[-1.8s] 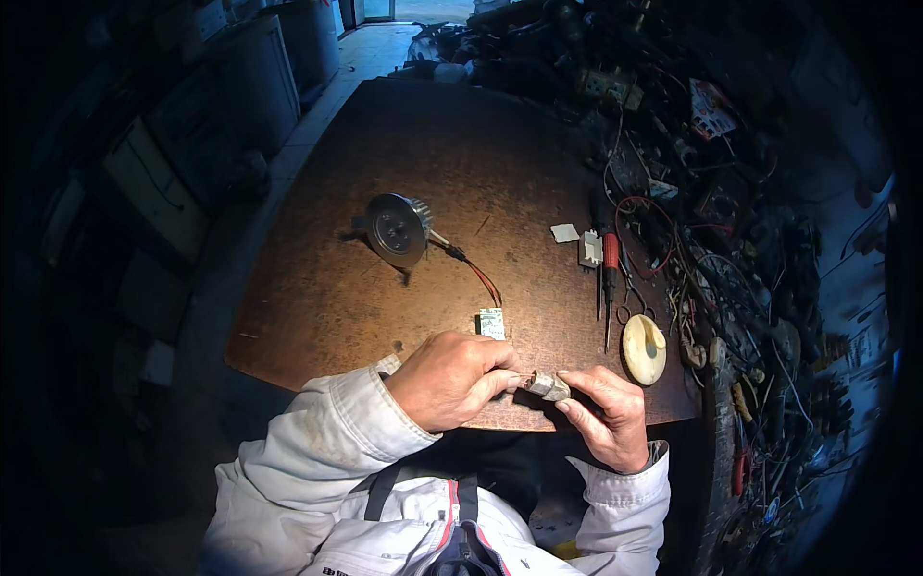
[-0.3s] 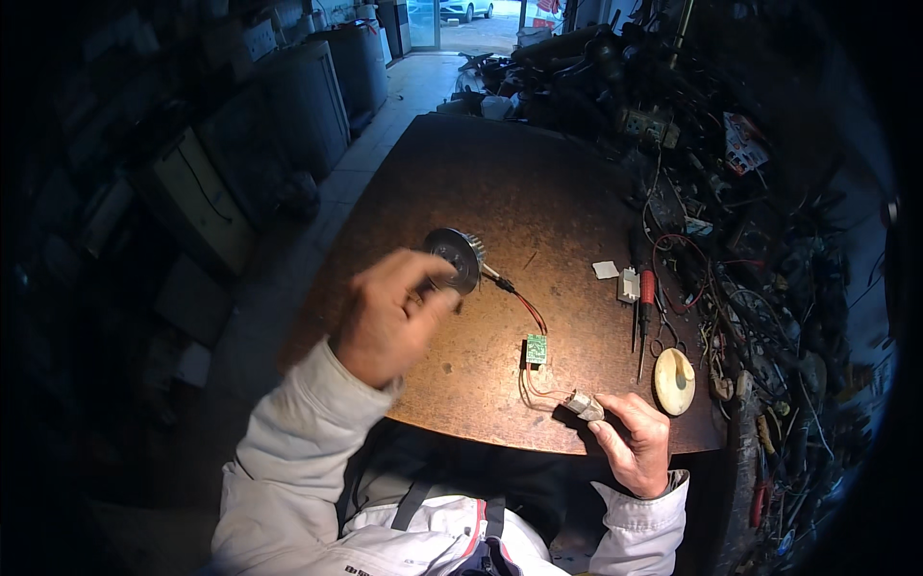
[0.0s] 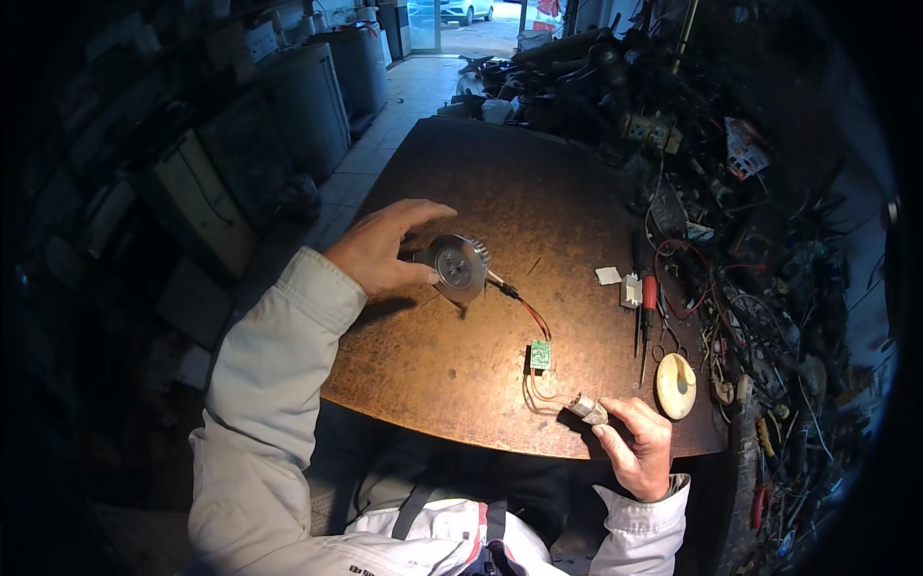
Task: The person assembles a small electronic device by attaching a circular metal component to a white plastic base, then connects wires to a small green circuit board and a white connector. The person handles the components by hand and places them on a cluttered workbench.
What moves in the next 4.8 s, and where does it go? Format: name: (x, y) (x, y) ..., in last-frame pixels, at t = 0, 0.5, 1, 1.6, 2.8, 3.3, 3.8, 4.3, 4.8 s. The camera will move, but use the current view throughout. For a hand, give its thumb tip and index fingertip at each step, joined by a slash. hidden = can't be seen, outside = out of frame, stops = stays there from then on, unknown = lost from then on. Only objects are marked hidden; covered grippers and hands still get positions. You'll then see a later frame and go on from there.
round metal LED downlight: (459, 266) (460, 271) (467, 278) (473, 281) (462, 278) stops
left hand: (431, 278)/(447, 211) (452, 291)/(474, 239) (460, 302)/(480, 243) (468, 296)/(478, 250) (455, 272)/(467, 239) (547, 420)/(557, 388) (544, 406)/(547, 401) (549, 411)/(548, 407) (557, 414)/(557, 403)

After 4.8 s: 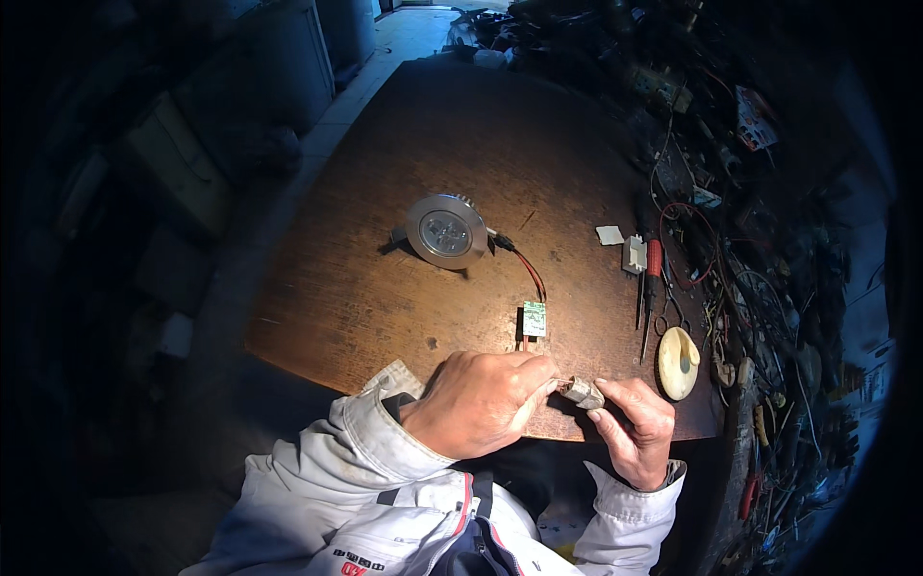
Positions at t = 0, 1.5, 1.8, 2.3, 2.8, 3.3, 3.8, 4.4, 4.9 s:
white plastic power connector: (583, 392) (579, 394) (581, 392) (587, 389) (598, 362) (582, 340) (582, 340) (587, 346) (592, 378)
left hand: (549, 390)/(550, 376) (543, 390)/(548, 379) (543, 387)/(548, 379) (537, 371)/(540, 364) (543, 371)/(544, 359) (546, 366)/(549, 359) (547, 368)/(549, 360) (531, 358)/(534, 346) (539, 367)/(544, 355)
right hand: (588, 413)/(598, 383) (585, 413)/(596, 384) (585, 411)/(596, 382) (590, 406)/(602, 389) (605, 385)/(618, 371) (549, 382)/(577, 355) (568, 374)/(574, 369) (584, 367)/(604, 342) (588, 401)/(598, 369)

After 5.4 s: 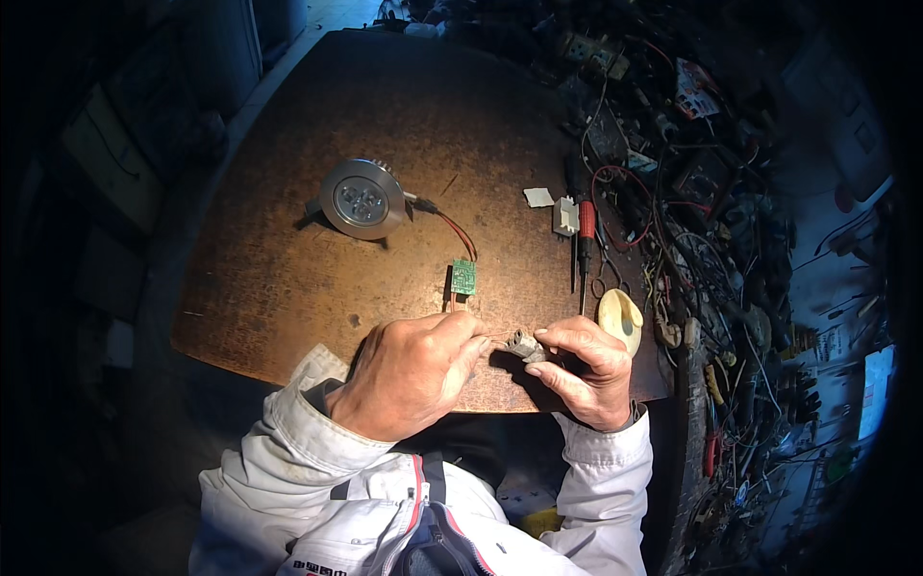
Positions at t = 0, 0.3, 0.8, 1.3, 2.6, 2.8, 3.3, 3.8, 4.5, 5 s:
left hand: (476, 345)/(477, 334) (476, 346)/(478, 336) (474, 349)/(474, 341) (474, 354)/(474, 346) (481, 359)/(481, 351) stops

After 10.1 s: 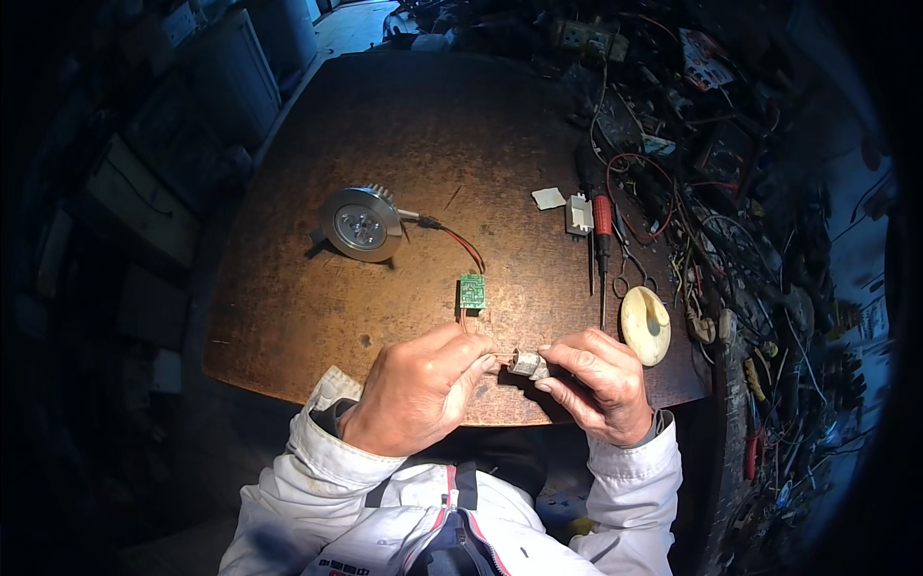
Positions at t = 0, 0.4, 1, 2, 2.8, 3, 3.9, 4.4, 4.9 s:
left hand: (485, 362)/(490, 349) (484, 361)/(491, 346) (483, 354)/(484, 346) (483, 359)/(480, 356) (494, 363)/(484, 363) (495, 362)/(484, 364) (500, 366)/(493, 363) stops

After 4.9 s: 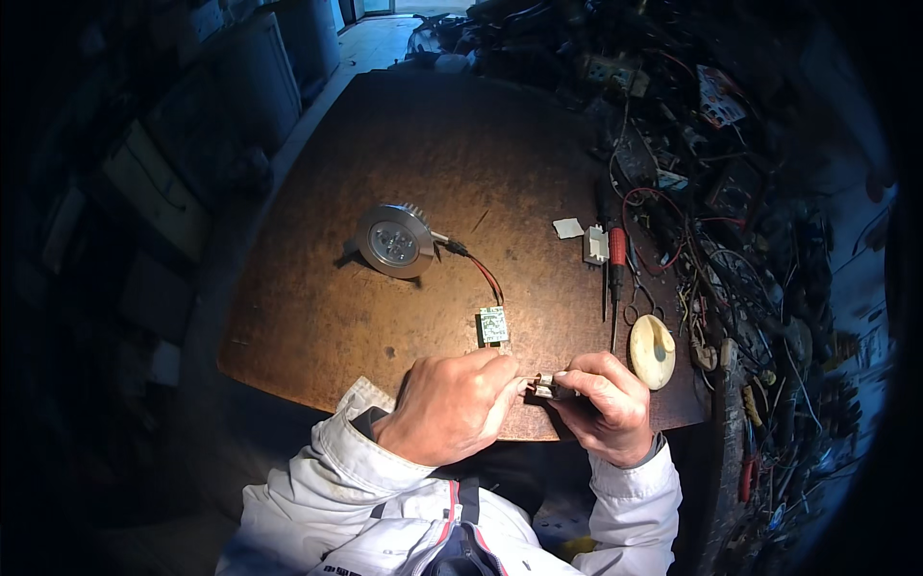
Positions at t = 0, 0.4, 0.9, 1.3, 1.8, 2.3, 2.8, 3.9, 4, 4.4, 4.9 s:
left hand: (517, 385)/(507, 383) (516, 387)/(508, 382) (512, 390)/(508, 385) (508, 394)/(506, 386) (507, 396)/(507, 387) stops

